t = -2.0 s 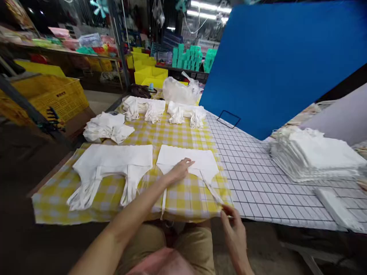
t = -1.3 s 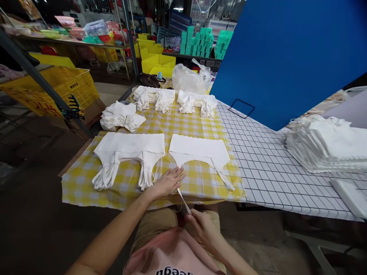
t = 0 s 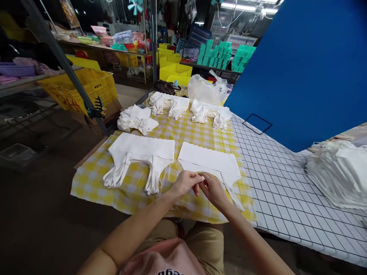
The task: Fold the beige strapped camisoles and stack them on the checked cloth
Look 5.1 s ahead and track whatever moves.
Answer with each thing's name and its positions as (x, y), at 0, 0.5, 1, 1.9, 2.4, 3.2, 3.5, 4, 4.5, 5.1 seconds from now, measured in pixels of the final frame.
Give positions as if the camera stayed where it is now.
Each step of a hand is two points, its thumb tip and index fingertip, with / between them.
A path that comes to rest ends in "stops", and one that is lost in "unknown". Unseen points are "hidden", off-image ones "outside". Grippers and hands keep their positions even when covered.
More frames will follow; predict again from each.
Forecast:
white strapped camisole: (209, 161) (208, 161) (209, 159) (212, 159) (211, 159) (211, 161) (210, 161) (208, 160) (208, 162) (228, 137)
left hand: (205, 177)/(202, 185) (201, 176)/(199, 183) (195, 163)/(197, 164) (197, 160)/(197, 161) (196, 160)/(197, 162) (191, 162)/(196, 163) (191, 163)/(195, 165) (185, 147)/(185, 145) (190, 143)/(187, 142) (197, 116)/(197, 120)
right hand: (198, 180)/(195, 179) (201, 178)/(197, 181) (208, 170)/(203, 166) (203, 160)/(198, 160) (200, 159)/(197, 159) (195, 191)/(199, 188) (192, 196)/(195, 190) (231, 173)/(233, 170) (231, 153)/(235, 155) (269, 135)/(267, 137)

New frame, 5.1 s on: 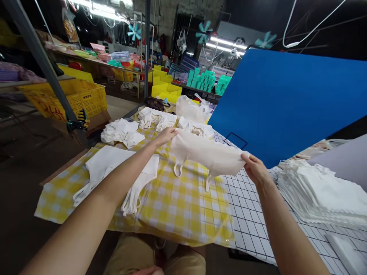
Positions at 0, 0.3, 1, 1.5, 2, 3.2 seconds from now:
white strapped camisole: (206, 154) (195, 174) (186, 216) (205, 190) (204, 137) (110, 163)
left hand: (179, 134)/(179, 137) (162, 168)/(170, 170) (149, 225)/(151, 228) (158, 161)/(156, 163) (147, 105)/(145, 108) unknown
right hand: (239, 154)/(239, 155) (235, 202)/(239, 202) (225, 250)/(225, 252) (263, 191)/(271, 187) (271, 132)/(259, 128) (156, 152)/(156, 150)

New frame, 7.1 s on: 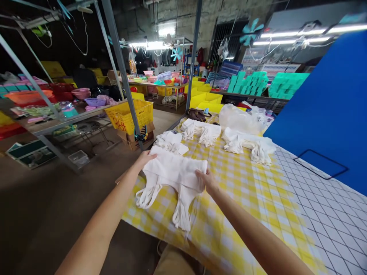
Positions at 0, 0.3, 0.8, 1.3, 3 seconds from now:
stack of white camisoles: (174, 171) (181, 165) (221, 237) (221, 253) (235, 249)
left hand: (160, 155)/(157, 154) (150, 152)/(147, 143) (147, 203)/(144, 173) (160, 190)/(162, 177) (184, 203)/(185, 195)
right hand: (194, 171)/(197, 169) (216, 172)/(216, 165) outside/(324, 254) (316, 269)/(299, 239) (271, 239)/(270, 237)

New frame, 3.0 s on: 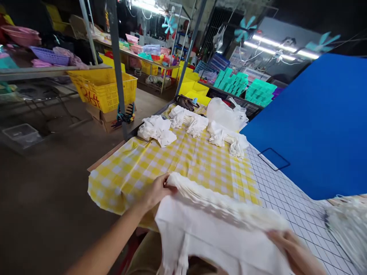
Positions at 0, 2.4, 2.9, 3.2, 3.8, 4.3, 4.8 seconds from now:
stack of white camisoles: (221, 229) (221, 160) (240, 122) (252, 106) (242, 120) (237, 123) (238, 123)
left hand: (177, 192)/(178, 184) (191, 153)/(187, 152) (217, 125)/(214, 126) (227, 112)/(225, 113) (226, 118)/(222, 119) (223, 119)/(219, 120) (220, 122)/(216, 117)
right hand: (249, 218)/(246, 216) (247, 172)/(243, 175) unknown

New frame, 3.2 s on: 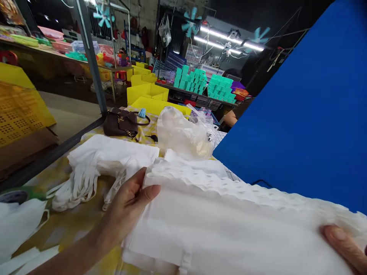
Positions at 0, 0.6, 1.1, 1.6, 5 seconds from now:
stack of white camisoles: (241, 225) (204, 178) (195, 171) (197, 172) (198, 179)
left hand: (162, 183)/(165, 171) (181, 155)/(177, 152) (180, 150)/(175, 150) (176, 158)/(170, 145) unknown

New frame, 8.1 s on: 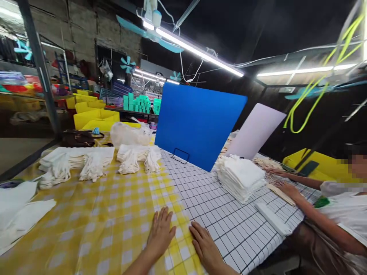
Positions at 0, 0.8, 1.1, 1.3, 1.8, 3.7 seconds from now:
left hand: (173, 226)/(172, 212) (186, 207)/(182, 196) stops
right hand: (192, 239)/(188, 227) (213, 176)/(215, 169) unknown

